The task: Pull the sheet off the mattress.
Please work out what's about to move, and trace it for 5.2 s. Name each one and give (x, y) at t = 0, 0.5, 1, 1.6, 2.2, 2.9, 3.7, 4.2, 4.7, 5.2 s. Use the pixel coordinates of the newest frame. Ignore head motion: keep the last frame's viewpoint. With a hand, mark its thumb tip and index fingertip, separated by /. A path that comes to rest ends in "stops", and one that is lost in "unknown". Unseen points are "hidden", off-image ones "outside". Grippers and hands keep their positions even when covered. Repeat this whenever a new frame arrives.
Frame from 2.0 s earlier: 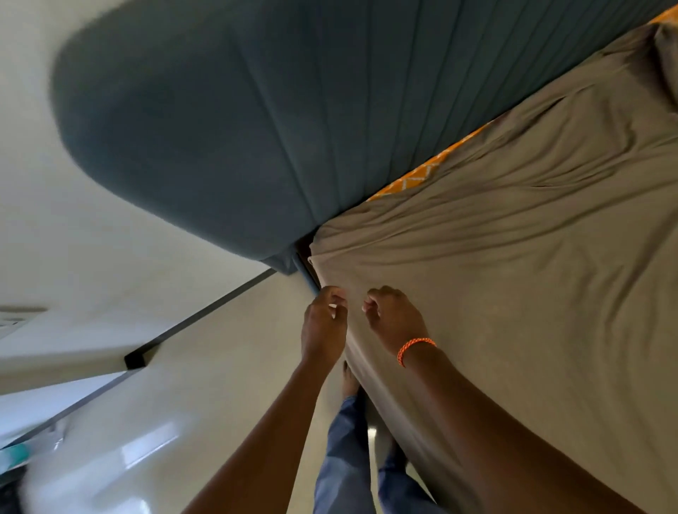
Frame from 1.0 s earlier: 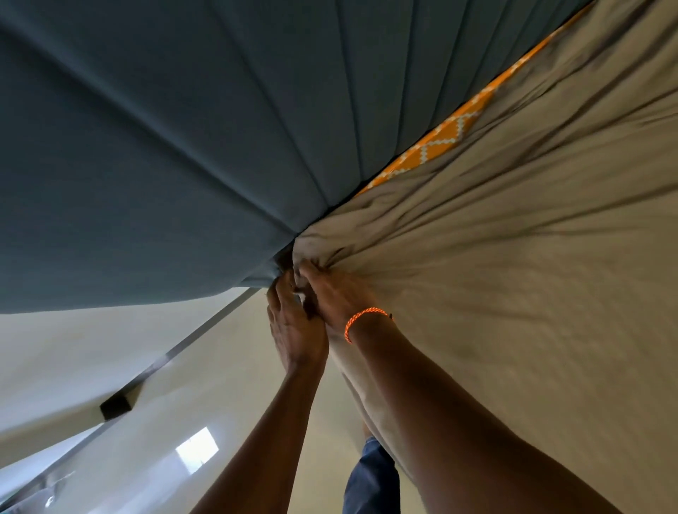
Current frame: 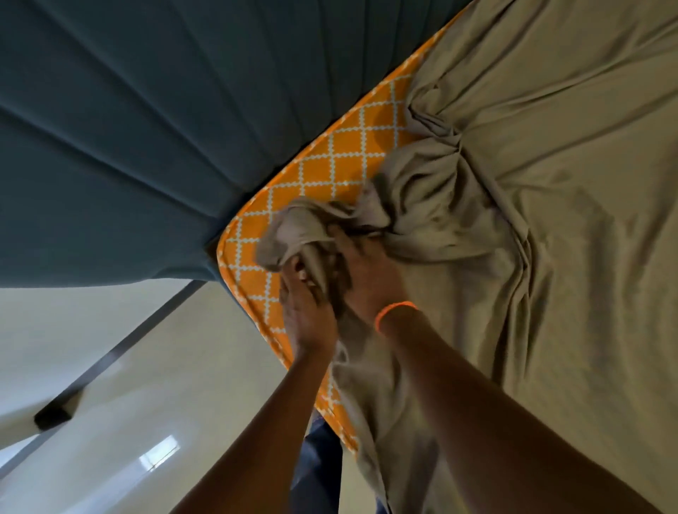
taupe bed sheet: (551, 254) (611, 262) outside stops
left hand: (309, 291)/(296, 258) (343, 293)/(354, 279) (480, 424)/(509, 421) unknown
right hand: (339, 276)/(337, 234) (424, 296)/(413, 285) (570, 441)/(544, 406) unknown

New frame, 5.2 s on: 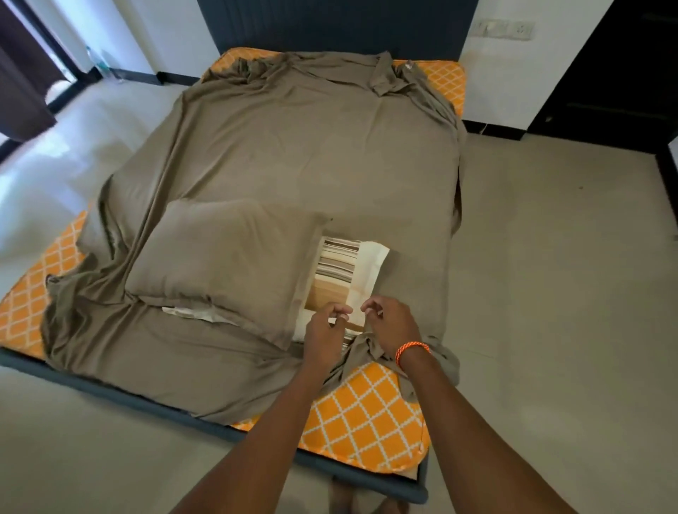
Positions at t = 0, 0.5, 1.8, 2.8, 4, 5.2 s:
taupe bed sheet: (297, 185) (297, 185) (297, 185) (348, 62) (338, 83) (332, 130)
left hand: (342, 320)/(352, 315) (402, 307)/(410, 298) (465, 78)/(462, 69) (399, 60)/(398, 64) (365, 72)/(371, 80) (382, 124)/(379, 117)
right hand: (372, 310)/(363, 313) (427, 293)/(420, 297) (485, 74)/(484, 77) (403, 66)/(399, 68) (387, 88)/(382, 84) (364, 111)/(364, 113)

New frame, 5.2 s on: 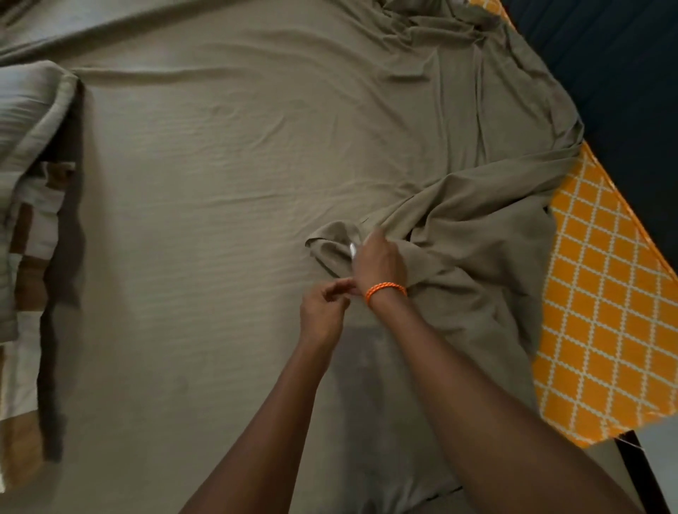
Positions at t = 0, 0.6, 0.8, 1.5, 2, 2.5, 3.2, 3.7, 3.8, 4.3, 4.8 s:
taupe bed sheet: (254, 212) (218, 242) (212, 269) (219, 292) (184, 254) (226, 257) (212, 236) (211, 238) (187, 246) (197, 265) (177, 259)
left hand: (345, 303)/(355, 288) (326, 337)/(322, 319) (310, 365)/(327, 366) (182, 394)/(201, 389) (188, 383)/(199, 392) (194, 354)/(201, 347) (216, 319)/(242, 314) (215, 310)/(224, 308) (214, 285)/(208, 283) (204, 322)/(221, 301) (195, 320)/(163, 288)
right hand: (365, 245)/(372, 243) (275, 312)/(257, 299) (312, 353)/(296, 328) (311, 383)/(320, 372) (164, 429)/(166, 420) (349, 310)/(397, 301) (268, 311)/(255, 324) (257, 315)/(259, 321) (241, 343)/(251, 335) (263, 254)/(317, 244) (213, 391)/(224, 382)

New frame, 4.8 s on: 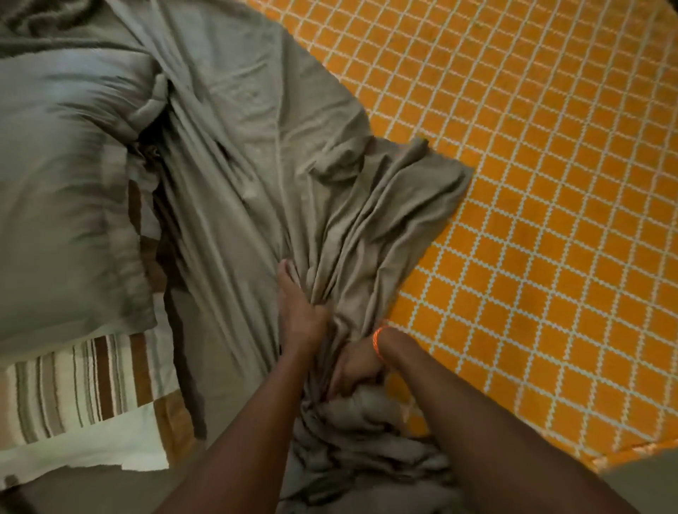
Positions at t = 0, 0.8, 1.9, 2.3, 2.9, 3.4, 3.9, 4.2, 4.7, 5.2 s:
taupe bed sheet: (297, 233) (277, 256) (221, 216) stops
taupe pillow: (61, 201) (61, 201) (75, 210) (74, 211) (282, 192) (474, 246) (487, 233) stops
cream and brown striped pillow: (85, 392) (85, 392) (85, 392) (85, 392) (85, 392) (85, 392) (85, 392) (85, 392) (65, 300) (254, 212)
left hand: (326, 297)/(289, 264) (289, 313)/(283, 302) outside outside (25, 160)/(78, 195) (397, 252)/(402, 247) (222, 272)/(233, 263) (44, 325)/(35, 311) outside (131, 185)/(111, 171)
right hand: (356, 369)/(357, 360) (307, 373)/(316, 365) (36, 181)/(72, 147) (25, 142)/(76, 165) (316, 105)/(331, 138) (623, 256)/(624, 270) (285, 253)/(278, 249) (103, 303)/(125, 293) (63, 293)/(85, 265) (274, 166)/(294, 155)

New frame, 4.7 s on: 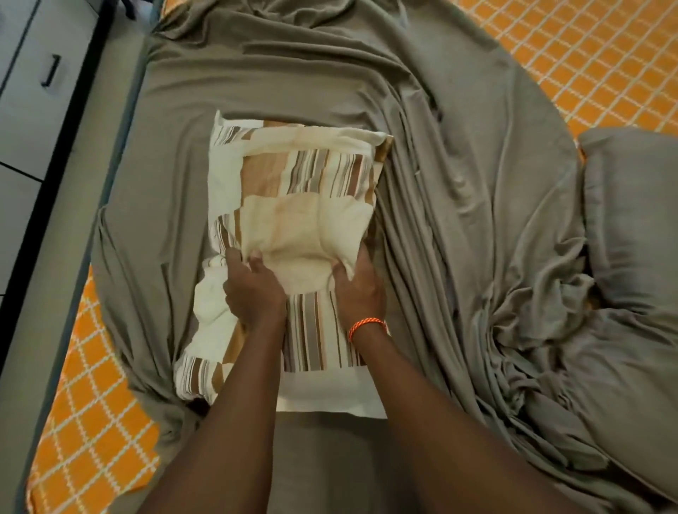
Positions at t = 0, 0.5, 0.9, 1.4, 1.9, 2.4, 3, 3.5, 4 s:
taupe bed sheet: (434, 244) (434, 244) (434, 244) (393, 257) (352, 282) (254, 258) (246, 268) (237, 278) (227, 273)
cream and brown striped pillow: (291, 260) (496, 229) outside outside stops
left hand: (251, 253)/(240, 253) (529, 190)/(497, 171) outside (559, 333)/(518, 290) (425, 354)/(425, 353) (278, 278)/(257, 288) (257, 285)/(261, 309) (237, 249)/(195, 243) (251, 284)/(261, 285)
right hand: (334, 258)/(349, 238) (666, 205)/(672, 197) outside (606, 339)/(591, 305) (478, 303)/(535, 277) (335, 332)/(342, 337) (278, 244)/(317, 210) (296, 307)/(308, 306) (242, 223)/(256, 222)

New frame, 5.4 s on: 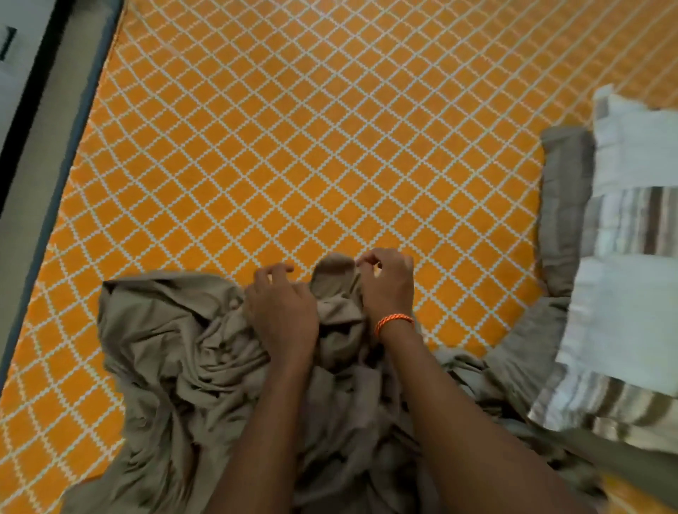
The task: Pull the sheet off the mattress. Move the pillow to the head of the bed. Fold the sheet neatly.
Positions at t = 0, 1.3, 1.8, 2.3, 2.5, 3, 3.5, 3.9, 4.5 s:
taupe pillow: (556, 254) (556, 254) (556, 254) (556, 254) (556, 254) outside (654, 195) (309, 107) (262, 146)
cream and brown striped pillow: (630, 281) (485, 187) (253, 151) (228, 152) stops
left hand: (293, 287)/(291, 273) (445, 157)/(416, 135) (185, 140)/(130, 97) (425, 210)/(406, 178) (534, 240)/(521, 219) (664, 281)/(600, 251) (559, 144)/(538, 88) (225, 88)/(180, 20) (275, 221)/(276, 197)
right hand: (367, 262)/(359, 270) (591, 159)/(629, 137) (291, 125)/(291, 114) (473, 185)/(453, 190) (587, 225)/(567, 219) outside outside (385, 84)/(428, 74) (316, 241)/(326, 222)

